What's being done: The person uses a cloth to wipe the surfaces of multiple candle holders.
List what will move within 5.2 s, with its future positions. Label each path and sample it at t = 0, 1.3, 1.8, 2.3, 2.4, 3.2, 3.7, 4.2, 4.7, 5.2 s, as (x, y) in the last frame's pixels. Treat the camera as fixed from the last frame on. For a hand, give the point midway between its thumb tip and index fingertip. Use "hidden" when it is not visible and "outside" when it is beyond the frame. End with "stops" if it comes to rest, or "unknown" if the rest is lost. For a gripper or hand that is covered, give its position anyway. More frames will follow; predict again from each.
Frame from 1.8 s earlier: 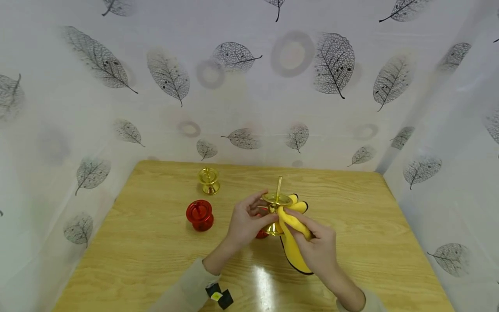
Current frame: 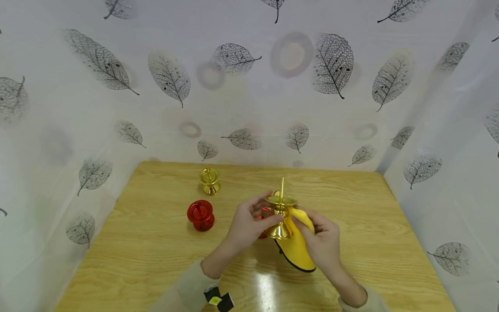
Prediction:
gold candle holder: (281, 214) (279, 214) (278, 211) (277, 210) (276, 211) (277, 213) (270, 209) (253, 193) (253, 184) (259, 180)
yellow cloth with black trim: (297, 240) (300, 238) (297, 233) (296, 232) (295, 234) (297, 234) (303, 226) (318, 216) stops
left hand: (278, 204) (277, 206) (275, 204) (271, 201) (273, 201) (275, 205) (269, 202) (251, 190) (251, 180) (257, 177)
right hand: (294, 215) (297, 213) (292, 214) (293, 212) (294, 213) (291, 217) (301, 211) (323, 201) (328, 198) (327, 198)

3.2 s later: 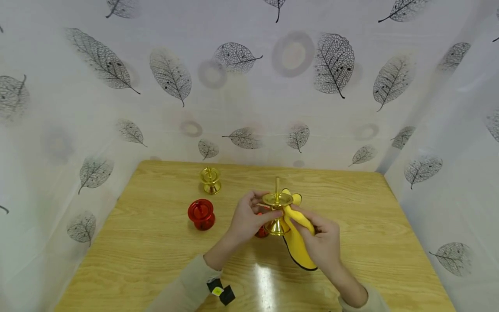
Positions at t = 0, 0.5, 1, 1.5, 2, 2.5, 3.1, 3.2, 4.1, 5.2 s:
gold candle holder: (278, 212) (271, 208) (253, 192) (254, 183) (259, 179) (259, 183) (262, 185) stops
yellow cloth with black trim: (298, 233) (304, 225) (318, 215) (323, 215) stops
left hand: (275, 204) (269, 201) (251, 189) (252, 179) (257, 177) (258, 179) (260, 182) (260, 182) (261, 181) (249, 191)
right hand: (292, 216) (302, 211) (323, 200) (328, 197) stops

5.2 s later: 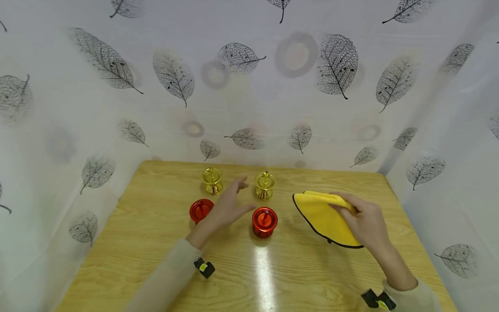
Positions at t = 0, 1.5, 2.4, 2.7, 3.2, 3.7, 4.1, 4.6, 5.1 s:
red candle holder: (201, 211) (202, 213) (206, 214) (215, 213) (240, 212) (268, 219) (272, 224) stops
yellow cloth with black trim: (326, 218) (326, 219) (325, 220) (324, 221) (318, 225) (308, 232) (304, 241) (288, 217) (291, 220)
left hand: (251, 192) (200, 212) (206, 213) (219, 214) (250, 214) (274, 222) (281, 226) stops
right hand: (332, 202) (333, 202) (332, 203) (333, 204) (330, 205) (308, 214) (297, 220) (287, 231) (292, 233)

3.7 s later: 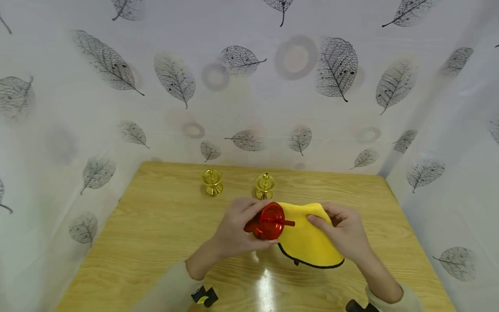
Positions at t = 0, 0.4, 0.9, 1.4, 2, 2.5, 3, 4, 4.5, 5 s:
red candle holder: (267, 221) (272, 225) (270, 225) (271, 226) (269, 222) (271, 226) (269, 222) (271, 230) stops
yellow cloth with black trim: (307, 234) (304, 243) (288, 219) (290, 222) (289, 220) (289, 219) (296, 243) (292, 227) (299, 250) (292, 229)
left hand: (274, 224) (281, 228) (280, 227) (281, 227) (277, 223) (282, 226) (278, 223) (283, 234) (284, 229) (283, 235)
right hand: (308, 215) (297, 222) (286, 232) (291, 235) (294, 236) (284, 232) (297, 222) (293, 237) (298, 226) (296, 239)

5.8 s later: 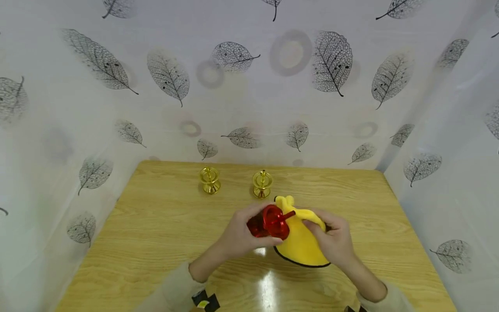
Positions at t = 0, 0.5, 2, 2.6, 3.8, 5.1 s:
right hand: (301, 217) (285, 227) (286, 223) (291, 220) (290, 223) (288, 226)

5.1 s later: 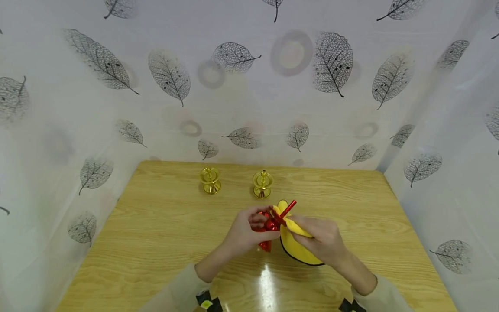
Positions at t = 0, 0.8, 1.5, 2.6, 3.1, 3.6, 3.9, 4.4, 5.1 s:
red candle holder: (271, 224) (269, 222) (272, 224) (271, 216) (270, 211) (271, 207) (274, 208) stops
yellow cloth with black trim: (296, 236) (298, 240) (295, 235) (295, 225) (288, 224) (288, 225) (290, 226) stops
left hand: (276, 219) (274, 218) (276, 219) (271, 209) (269, 205) (270, 199) (270, 199) stops
right hand: (289, 226) (285, 226) (287, 225) (300, 205) (290, 211) (288, 225) (290, 220) stops

